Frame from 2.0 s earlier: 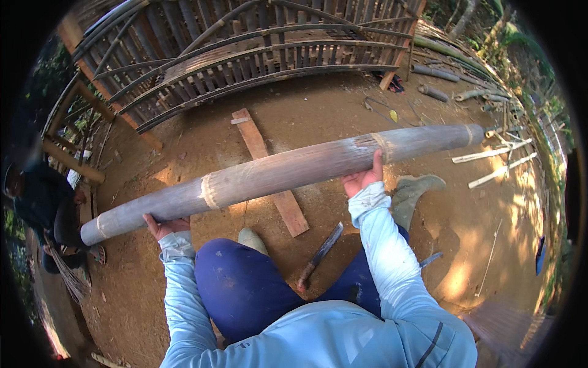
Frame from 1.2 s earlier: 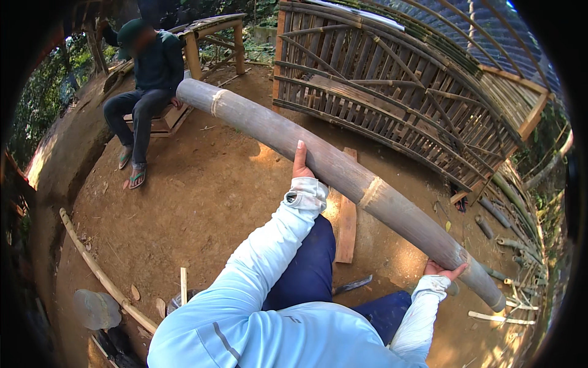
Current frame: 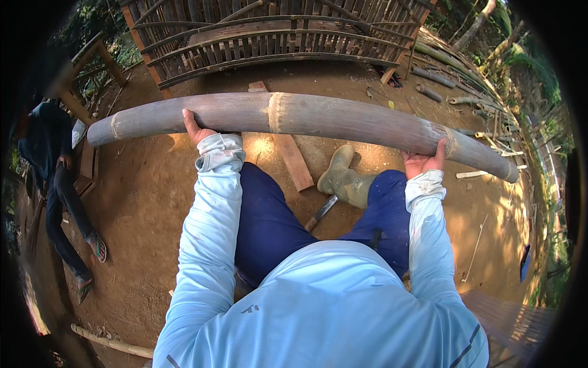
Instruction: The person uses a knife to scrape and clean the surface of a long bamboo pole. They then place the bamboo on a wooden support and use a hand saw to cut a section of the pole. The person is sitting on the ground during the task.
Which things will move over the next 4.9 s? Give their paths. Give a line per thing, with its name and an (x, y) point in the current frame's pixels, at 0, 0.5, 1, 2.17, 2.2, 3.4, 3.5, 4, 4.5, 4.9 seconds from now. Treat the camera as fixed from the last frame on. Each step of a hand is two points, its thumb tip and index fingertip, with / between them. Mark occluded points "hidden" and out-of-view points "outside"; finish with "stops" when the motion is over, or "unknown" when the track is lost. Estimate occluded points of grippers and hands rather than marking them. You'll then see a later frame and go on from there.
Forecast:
thick grey bamboo pole: (312, 117) (314, 84) (289, 69) (287, 46) stops
left hand: (184, 112)/(203, 104) (188, 92)/(202, 90) (209, 74)/(213, 80) (232, 47)/(227, 58) (231, 47)/(226, 59) (235, 48)/(233, 58) (233, 48)/(231, 59) (230, 47)/(227, 55) stops
right hand: (445, 138)/(428, 130) (429, 85)/(417, 84) (344, 58)/(341, 63) (330, 39)/(329, 48) (331, 39)/(329, 47) (335, 39)/(332, 45) (334, 39)/(331, 46) (330, 40)/(327, 52) stops

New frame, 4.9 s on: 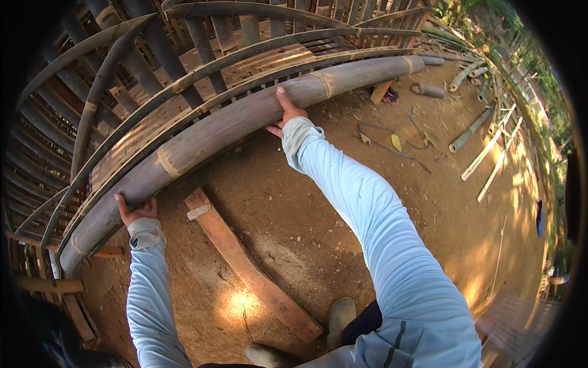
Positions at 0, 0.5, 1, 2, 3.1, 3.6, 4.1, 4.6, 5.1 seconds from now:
thick grey bamboo pole: (202, 139) (203, 138) (203, 138) (204, 169) (285, 307) (263, 309) (249, 315) stops
left hand: (116, 194)/(127, 190) (116, 194)/(127, 190) (116, 193)/(128, 189) (116, 229)/(127, 220) (234, 349)/(217, 322) (218, 343)/(213, 320) (220, 340)/(207, 318) (228, 337)/(214, 312) (233, 330)/(219, 311)
right hand: (279, 88)/(285, 103) (279, 86)/(285, 100) (279, 85)/(286, 101) (272, 120)/(276, 125) (258, 311)/(259, 304) (266, 329)/(273, 324) (369, 310)/(374, 294) (419, 324)/(425, 304) (417, 333)/(423, 312)

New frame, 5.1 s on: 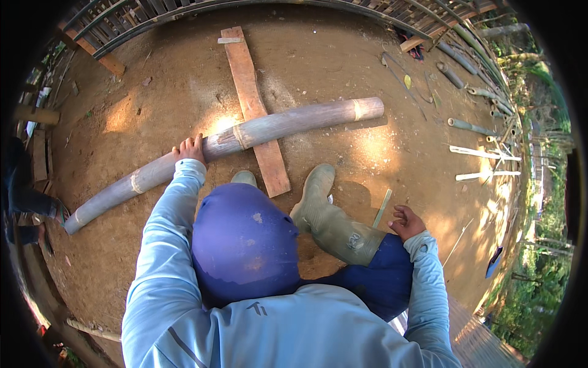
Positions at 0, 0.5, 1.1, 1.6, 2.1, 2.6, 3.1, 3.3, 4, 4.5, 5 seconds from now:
hand saw with white and black handle: (399, 237) (399, 237) (399, 237) (399, 237) (399, 237) (399, 237) (399, 237) (380, 250) (374, 249) (405, 253) (482, 175)
left hand: (202, 162)/(199, 134) (211, 167)/(207, 135) (208, 165)/(207, 139) (209, 171)/(202, 135) (211, 171)/(203, 138) (212, 175)/(202, 144) (193, 181)/(181, 161) (175, 191)/(163, 170) (199, 151)/(191, 110) (198, 147)/(187, 116) (229, 166)/(224, 129)
right hand: (389, 224)/(397, 209) (383, 230)/(390, 213) (382, 230)/(389, 215) (382, 228)/(388, 214) (385, 229)/(392, 214) (435, 238)/(443, 224) (389, 257)/(394, 254) (356, 257)/(361, 255) (355, 262)/(354, 264) (386, 260)/(388, 263) (443, 197)/(446, 192)

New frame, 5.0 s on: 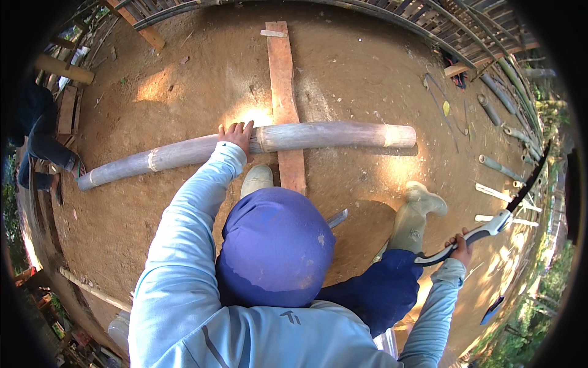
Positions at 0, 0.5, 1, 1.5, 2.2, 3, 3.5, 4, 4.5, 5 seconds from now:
thick grey bamboo pole: (252, 141) (248, 138) (245, 141) (252, 153) (211, 154) (209, 151) (210, 151) (209, 155) (210, 150) (213, 148)
hand saw with white and black handle: (501, 221) (374, 167) (382, 172) (384, 177) (340, 162) (343, 166) (352, 170) (353, 177) (348, 168) (347, 171)
left hand: (249, 159)/(250, 121) (239, 155)/(241, 126) (242, 155)/(244, 129) (245, 166)/(248, 142) (204, 171)/(203, 145) (201, 169)/(197, 137) (258, 173)/(254, 142) (304, 154)/(309, 120) (319, 124)/(304, 113) (328, 122)/(313, 114)
right hand: (457, 235)/(462, 230) (361, 207)/(367, 203) (366, 212)/(370, 204) (365, 212)/(371, 204) (337, 202)/(342, 194) (342, 205)/(345, 200) (343, 207)/(348, 203) (345, 215)/(349, 210) (340, 203)/(346, 202) (341, 205)/(349, 200)

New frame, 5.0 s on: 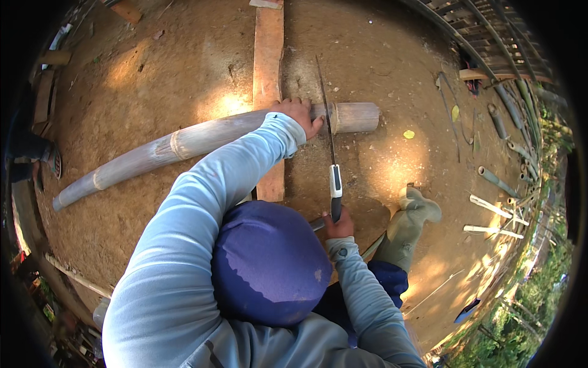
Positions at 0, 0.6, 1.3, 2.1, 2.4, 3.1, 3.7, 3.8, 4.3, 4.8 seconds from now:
hand saw with white and black handle: (335, 174) (328, 180) (329, 156) (336, 191) (336, 159) (333, 154) (339, 180) (343, 198) (342, 188) (340, 191)
right hand: (324, 212)/(334, 206) (321, 217)/(330, 211) (323, 199)/(332, 194) (328, 223)/(335, 220) (329, 201)/(338, 196) (328, 197)/(336, 191) (330, 217)/(337, 215) (330, 230)/(335, 227) (331, 225)/(338, 218) (330, 228)/(338, 221)

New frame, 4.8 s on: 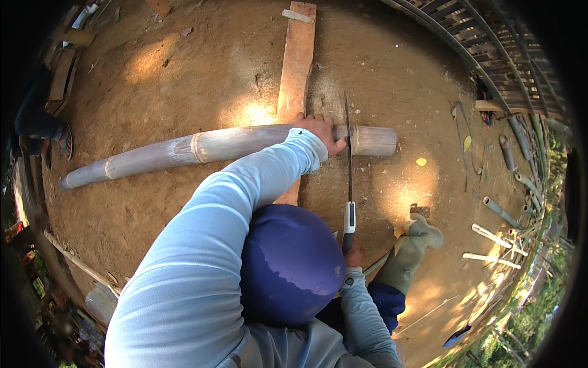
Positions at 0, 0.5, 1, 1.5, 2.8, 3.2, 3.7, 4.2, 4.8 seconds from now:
hand saw with white and black handle: (350, 211) (349, 201) (350, 200) (349, 190) (352, 213) (354, 237) (351, 239) (351, 226) (349, 212)
left hand: (341, 140)/(324, 122) (339, 139)/(323, 121) (340, 138)/(324, 120) (339, 141)/(322, 122) (322, 150)/(322, 127) stops
right hand: (336, 245)/(344, 240) (337, 238)/(344, 234) (338, 236)/(344, 231) (336, 229)/(344, 225) (340, 247)/(344, 243) (341, 264)/(347, 258) (338, 265)/(345, 258) (340, 255)/(345, 249) (335, 248)/(341, 244)

